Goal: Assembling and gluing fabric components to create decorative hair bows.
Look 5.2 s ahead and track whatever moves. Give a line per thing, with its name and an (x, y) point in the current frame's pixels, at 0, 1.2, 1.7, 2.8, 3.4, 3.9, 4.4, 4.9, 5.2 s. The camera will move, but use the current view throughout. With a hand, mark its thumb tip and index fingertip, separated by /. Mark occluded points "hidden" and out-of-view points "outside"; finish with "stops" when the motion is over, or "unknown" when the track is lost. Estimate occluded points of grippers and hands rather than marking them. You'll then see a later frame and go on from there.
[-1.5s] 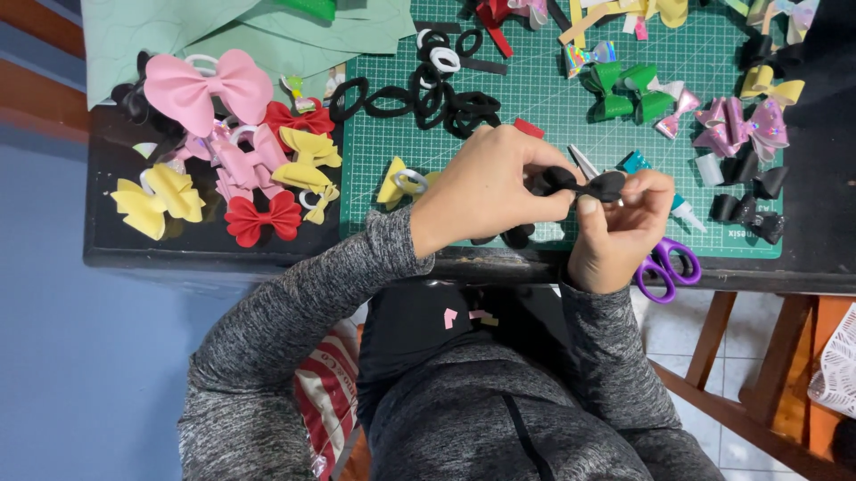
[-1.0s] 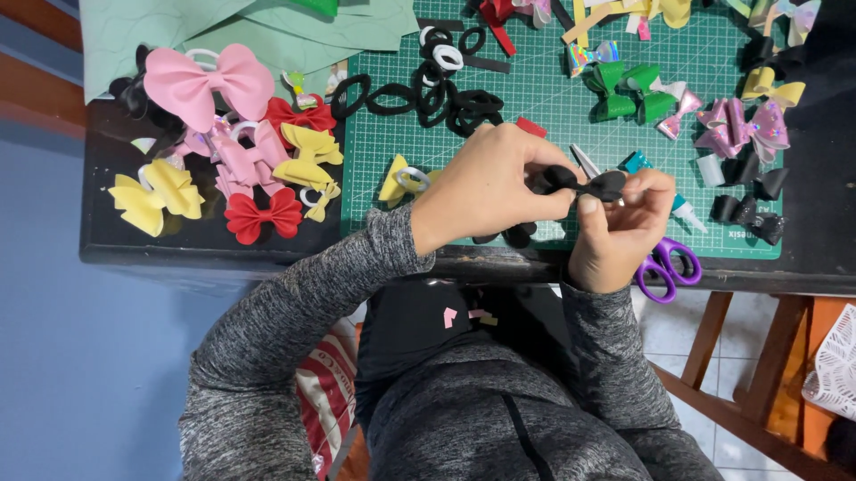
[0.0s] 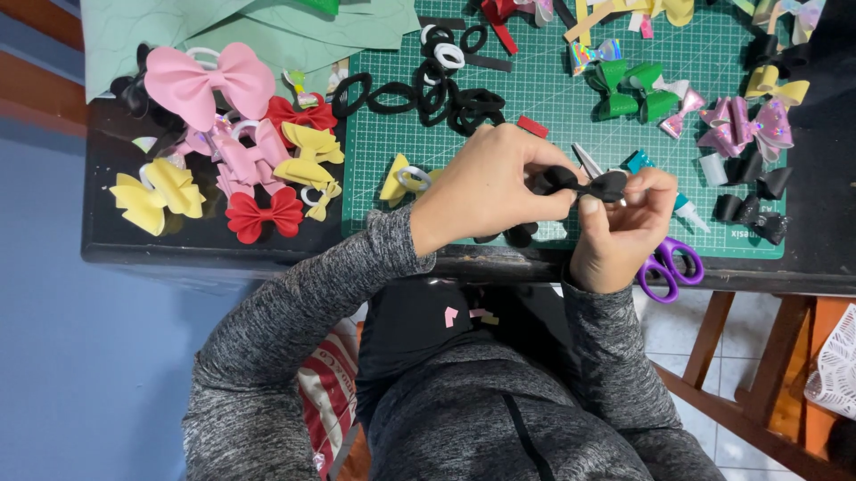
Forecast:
glossy black bow with hair tie: (584, 187) (578, 189) (574, 187) (576, 213) (558, 245) (546, 244) (544, 238) (520, 215) (502, 205)
left hand: (573, 201)/(577, 178) (566, 201)/(572, 181) (562, 197)/(568, 179) (567, 228)/(573, 207) (550, 255)/(561, 227) (544, 247)/(553, 222) (550, 246)/(553, 220) (526, 225)/(528, 202) (503, 214)/(501, 192)
right hand: (586, 199)/(632, 192) (581, 199)/(627, 193) (579, 194)/(625, 188) (579, 218)/(636, 212) (640, 242)/(651, 250) (566, 256)/(595, 247) (543, 258)/(564, 261) (616, 239)/(620, 247) (634, 213)/(609, 245)

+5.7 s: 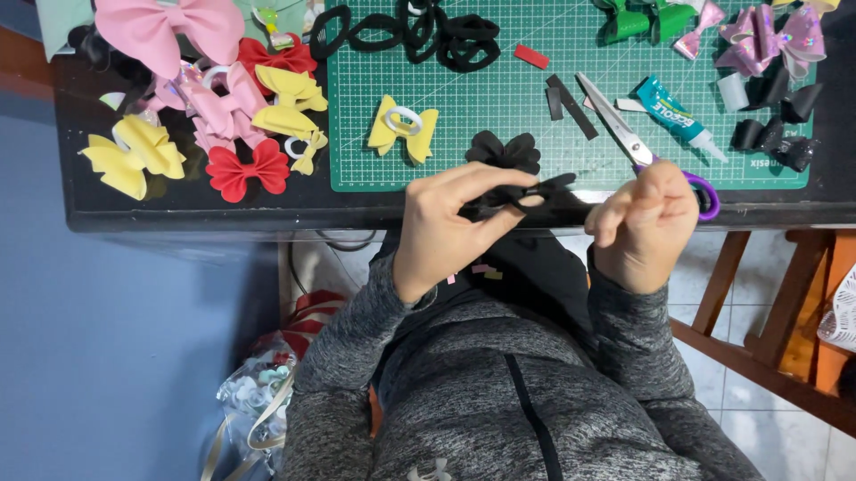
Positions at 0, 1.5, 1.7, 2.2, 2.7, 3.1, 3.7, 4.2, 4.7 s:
glossy black bow with hair tie: (522, 194) (567, 218) (566, 217) (563, 219) (561, 218) (559, 218) stops
left hand: (525, 204)/(528, 176) (572, 228)/(574, 197) (571, 229)/(574, 197) (568, 231)/(575, 199) (564, 230)/(570, 198) (562, 227)/(566, 195) (557, 219)/(561, 191) (560, 218)/(563, 190) (561, 221)/(567, 189)
right hand: (653, 192)/(639, 201) (592, 209)/(617, 201) (589, 211)/(618, 203) (588, 210)/(614, 203) (586, 209)/(609, 201) (586, 208)/(609, 200) (579, 205)/(603, 190) stops

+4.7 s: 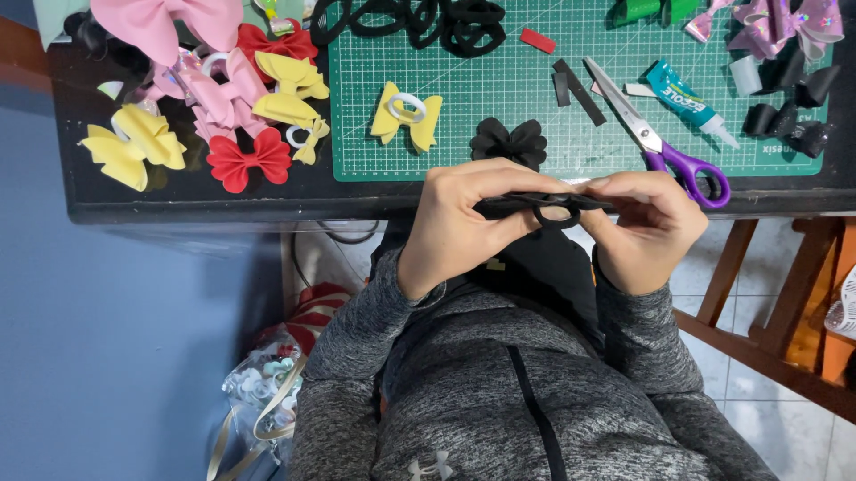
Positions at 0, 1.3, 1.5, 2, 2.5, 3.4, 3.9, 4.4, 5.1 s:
glossy black bow with hair tie: (551, 206) (551, 206) (570, 205) (561, 185) (550, 193) (361, 87) stops
long black fabric strip: (579, 92) (579, 92) (579, 92) (579, 92) (579, 92) (579, 92) (574, 67) (594, 77) (593, 108)
left hand: (556, 215)/(562, 182) (536, 230)/(540, 169) (508, 211)/(518, 179) (532, 193)/(528, 211) (509, 206)/(510, 195) (317, 102)/(317, 95) (394, 158)/(407, 158) (461, 206)/(452, 206) (552, 206)/(552, 163)
right hand: (582, 195)/(605, 184) (591, 196)/(614, 192) (604, 197)/(621, 196) (583, 175)/(602, 186) (571, 183)/(591, 188) (570, 94)/(589, 74) (578, 96)/(589, 73) (615, 96)/(631, 81) (595, 133)/(616, 122)

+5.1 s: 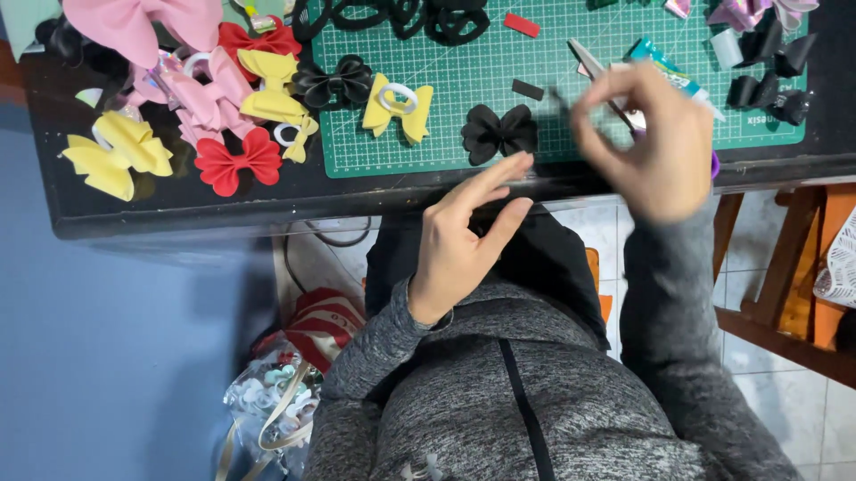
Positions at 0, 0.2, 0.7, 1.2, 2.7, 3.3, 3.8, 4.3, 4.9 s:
long black fabric strip: (566, 104) (545, 214) (552, 228) (540, 224) (515, 212) stops
teal glue tube: (671, 75) (671, 75) (667, 61) (727, 98) (667, 109) (638, 127) (631, 133) (637, 123) (657, 129)
left hand: (532, 205)/(530, 160) (535, 204)/(539, 177) (540, 205)/(547, 191) (540, 202)/(540, 188) (525, 188)/(526, 171) (525, 189)/(527, 175) (527, 191)/(527, 175) (525, 189)/(528, 172) (529, 195)/(529, 183)
right hand: (575, 127)/(594, 114) (548, 213)/(574, 187) (682, 86)/(698, 68) (739, 101)/(734, 84) (801, 104)/(763, 101) (723, 109)/(683, 94) (721, 122)/(689, 109) (706, 118)/(673, 105) (727, 129)/(696, 119)

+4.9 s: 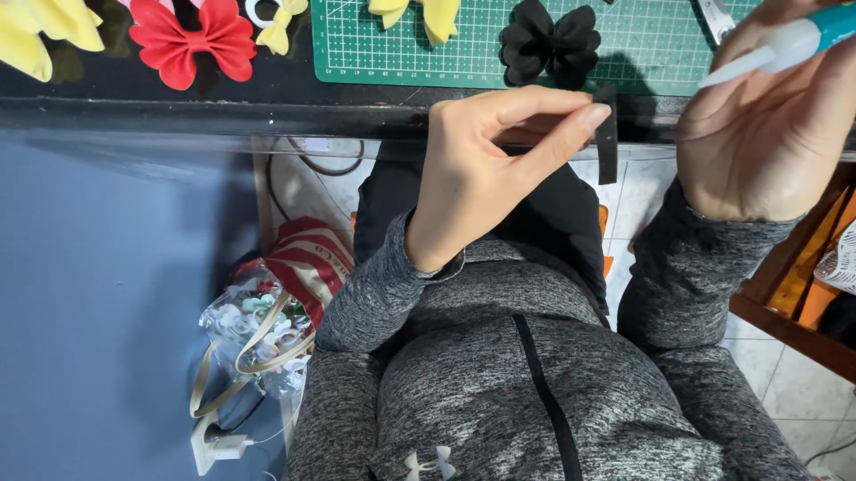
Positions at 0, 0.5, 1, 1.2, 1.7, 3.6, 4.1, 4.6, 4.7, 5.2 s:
black scalloped bow with hair tie: (550, 44) (550, 44) (550, 44) (550, 44) (550, 44) (550, 44) (550, 44) (560, 59) (562, 54) (578, 67)
long black fabric strip: (607, 138) (611, 142) (616, 139) (617, 140) (621, 140) (570, 126) (591, 140) (643, 99) (663, 68) (658, 36)
teal glue tube: (811, 35) (797, 73) (757, 99) (751, 100) (753, 108) hidden outside stops
left hand: (593, 122)/(593, 104) (594, 134)/(590, 115) (600, 130)/(594, 115) (602, 130)/(597, 113) (609, 135)/(603, 118) (557, 111)/(556, 97) (579, 144)/(582, 122) (549, 96)/(556, 23) (549, 93)/(554, 35) (564, 105)/(579, 30)
right hand: (852, 56)/(812, 38) outside/(829, 60) (837, 97)/(810, 62) (820, 95)/(794, 62) (756, 160)/(739, 138) unknown

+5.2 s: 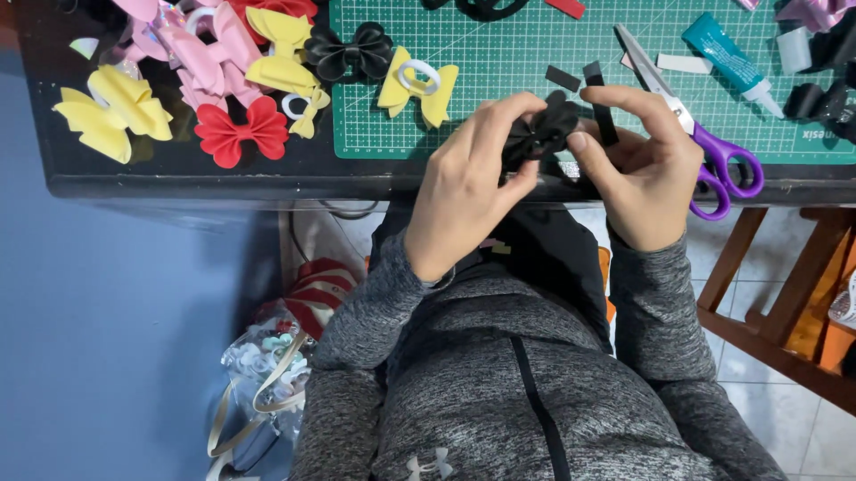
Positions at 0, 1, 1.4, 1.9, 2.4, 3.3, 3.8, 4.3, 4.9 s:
black scalloped bow with hair tie: (539, 131) (588, 113) (595, 113) (600, 110) (602, 113) (593, 113) (597, 121) (601, 122) (613, 124)
long black fabric strip: (601, 107) (675, 155) (651, 137) (657, 139) (660, 143) (651, 123) (638, 129) hidden hidden
left hand: (531, 160)/(532, 106) (560, 146)/(569, 103) (565, 138)/(573, 104) (571, 139)/(578, 105) (590, 140)/(588, 105) (571, 135)/(578, 116) (574, 142)/(585, 120) (583, 136)/(581, 113) (584, 137)/(585, 120)
right hand: (578, 133)/(598, 97) (696, 111)/(719, 103) (630, 132)/(652, 126) (617, 122)/(663, 119) (615, 130)/(670, 125) (613, 126)/(662, 113) (601, 133)/(648, 107) (605, 134)/(608, 105) (598, 127)/(633, 95)

